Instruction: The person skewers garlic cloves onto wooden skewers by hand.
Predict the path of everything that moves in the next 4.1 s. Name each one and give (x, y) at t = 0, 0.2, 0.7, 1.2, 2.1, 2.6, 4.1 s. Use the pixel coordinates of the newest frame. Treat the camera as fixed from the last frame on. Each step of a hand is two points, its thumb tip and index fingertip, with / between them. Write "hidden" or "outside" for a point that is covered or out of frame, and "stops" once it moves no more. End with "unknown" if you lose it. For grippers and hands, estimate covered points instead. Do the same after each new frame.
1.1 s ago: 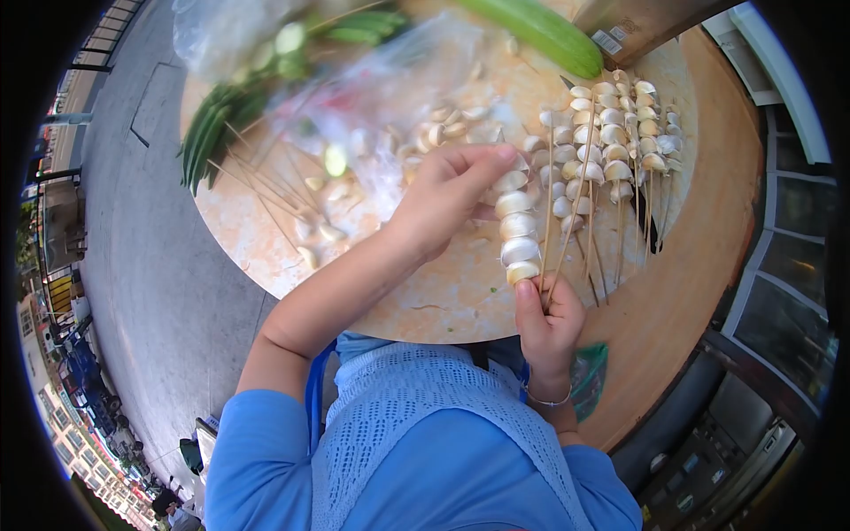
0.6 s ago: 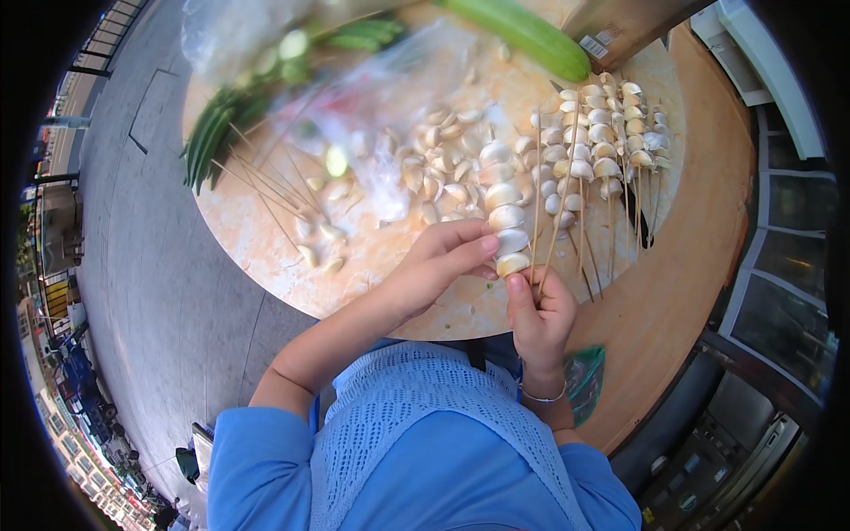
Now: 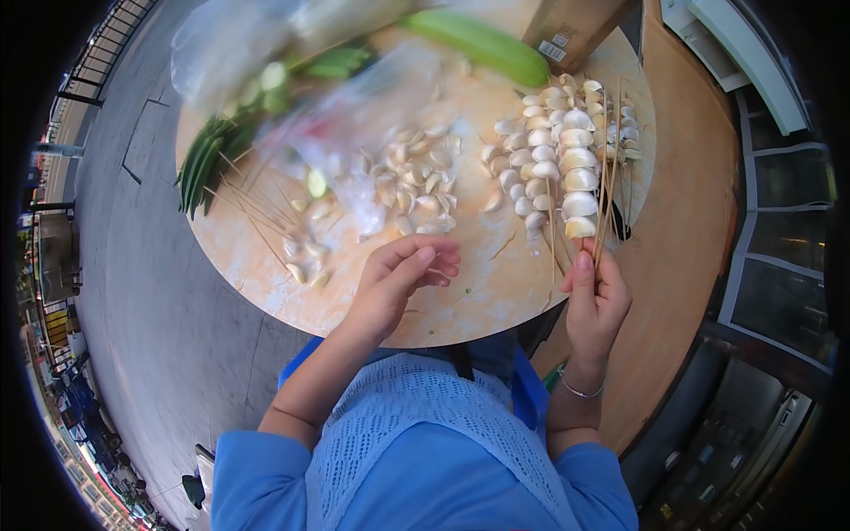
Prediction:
full skewer of garlic cloves: (579, 181) (607, 129) (600, 128) stops
pair of wooden skewers: (607, 186) (620, 132) (677, 160) (588, 221) (463, 259) (459, 251) (491, 219)
garlic clove: hidden hidden hidden (480, 166) (419, 175) (425, 173) (501, 259)
left hand: (428, 250)/(453, 247) (451, 225)/(471, 227) (506, 211)/(505, 188) (465, 161)/(472, 156) (400, 173)/(416, 165) (405, 172)/(417, 169) (398, 176)/(380, 177)
right hand: (582, 254)/(576, 242) (619, 188)/(622, 175) (656, 216)/(654, 200) (582, 294)/(579, 270) (485, 317)/(484, 296) (484, 308)/(482, 291) (504, 272)/(497, 278)

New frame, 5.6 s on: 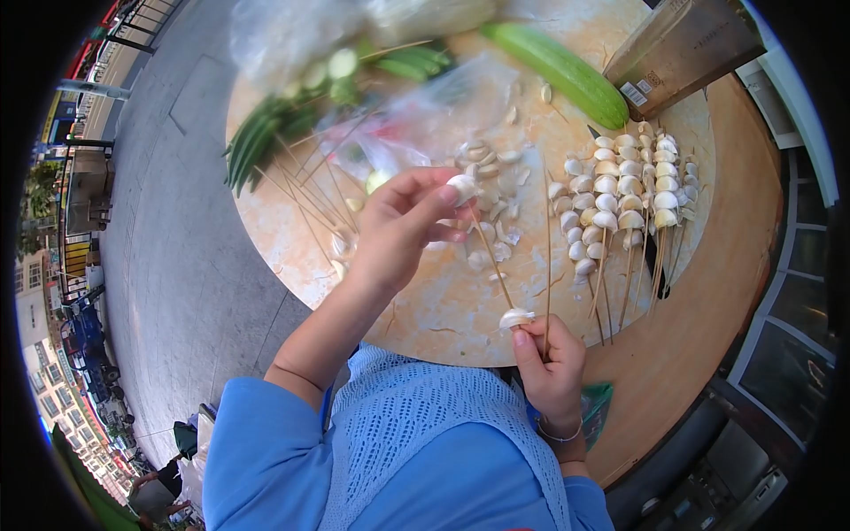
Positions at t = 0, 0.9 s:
garlic clove: (461, 189) (490, 226)
left hand: (445, 186)/(455, 174) (495, 224)/(516, 242)

